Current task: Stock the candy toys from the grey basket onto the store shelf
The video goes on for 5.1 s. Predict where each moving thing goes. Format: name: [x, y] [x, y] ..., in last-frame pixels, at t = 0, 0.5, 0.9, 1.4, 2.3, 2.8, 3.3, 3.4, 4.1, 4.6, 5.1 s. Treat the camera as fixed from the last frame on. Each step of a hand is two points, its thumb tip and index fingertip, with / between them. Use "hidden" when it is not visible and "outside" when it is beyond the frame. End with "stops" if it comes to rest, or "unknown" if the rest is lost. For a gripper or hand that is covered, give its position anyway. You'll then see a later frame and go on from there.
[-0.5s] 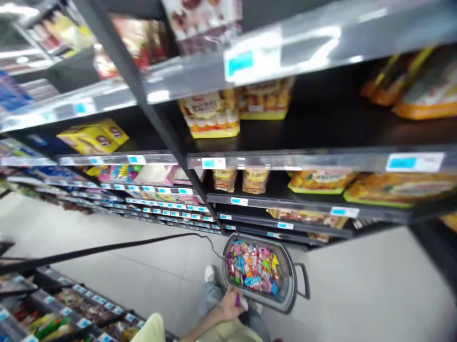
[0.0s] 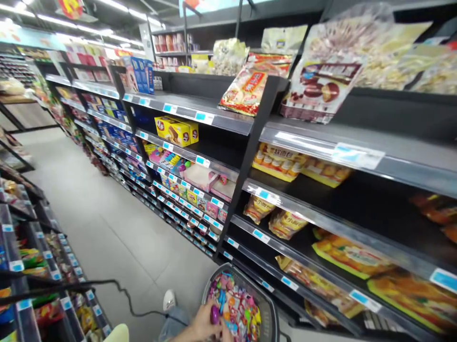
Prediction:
purple-capped candy bottle toy: [209, 298] [188, 265] [154, 236] [136, 234] [140, 231] [147, 232] [154, 175] [159, 170] [176, 164] [179, 165] [179, 167]

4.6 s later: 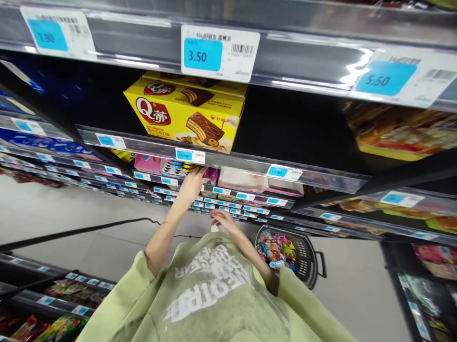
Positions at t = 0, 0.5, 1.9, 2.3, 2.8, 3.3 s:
left hand: [207, 176]/[209, 165] [207, 177]/[209, 166] [206, 251]/[212, 260] [212, 255]/[212, 255] [218, 252]/[221, 251] [243, 262]/[242, 256]
right hand: [212, 214]/[211, 214] [214, 213]/[213, 213] [208, 257]/[211, 250] [219, 252]/[218, 250] [248, 271]/[247, 271] [285, 280]/[284, 280]

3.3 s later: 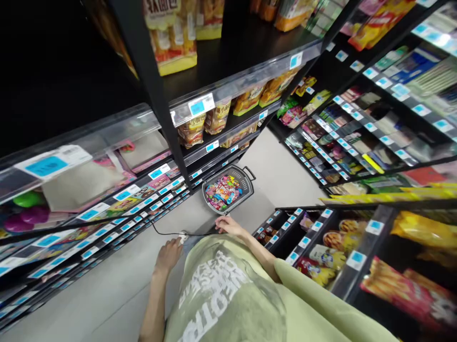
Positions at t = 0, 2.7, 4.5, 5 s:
slim blue candy toy: hidden [235, 197] [243, 206] [235, 222]
left hand: [182, 245]/[182, 239] [231, 199]/[231, 199] [247, 216]/[239, 213] [236, 231]/[232, 227]
right hand: [214, 225]/[216, 224] [229, 198]/[230, 197] [243, 199]/[245, 204] unknown

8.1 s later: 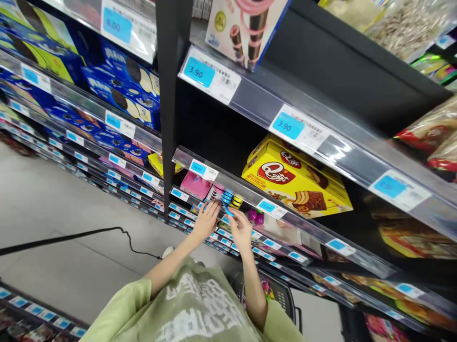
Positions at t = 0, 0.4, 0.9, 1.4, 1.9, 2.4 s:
right hand: [230, 216]/[227, 211] [229, 214]/[227, 209] [227, 210]/[225, 205] [227, 210]/[224, 205] [224, 206]/[222, 202] [230, 205]/[223, 202]

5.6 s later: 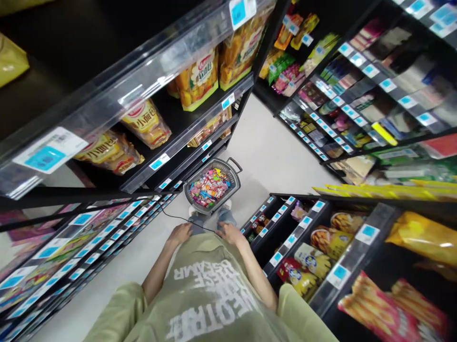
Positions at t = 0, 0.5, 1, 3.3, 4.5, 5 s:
green and pink candy toy: hidden hidden [220, 173] [193, 228] [179, 243] [174, 249]
right hand: [217, 230]/[217, 223] [239, 184]/[238, 182] [230, 196]/[228, 194] [188, 259]/[190, 245] [164, 292]/[159, 271] [161, 297]/[156, 273]

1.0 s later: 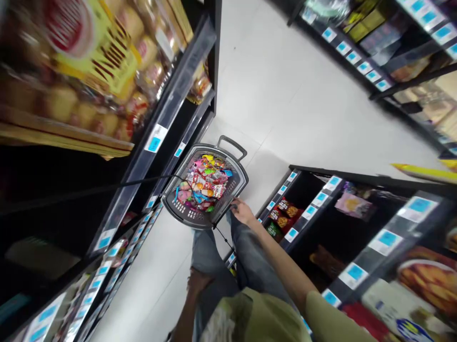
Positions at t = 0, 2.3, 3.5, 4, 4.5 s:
green and pink candy toy: [208, 173] outside outside outside outside
left hand: [215, 277]/[211, 269] outside outside outside outside
right hand: [233, 209]/[230, 205] outside outside outside unknown

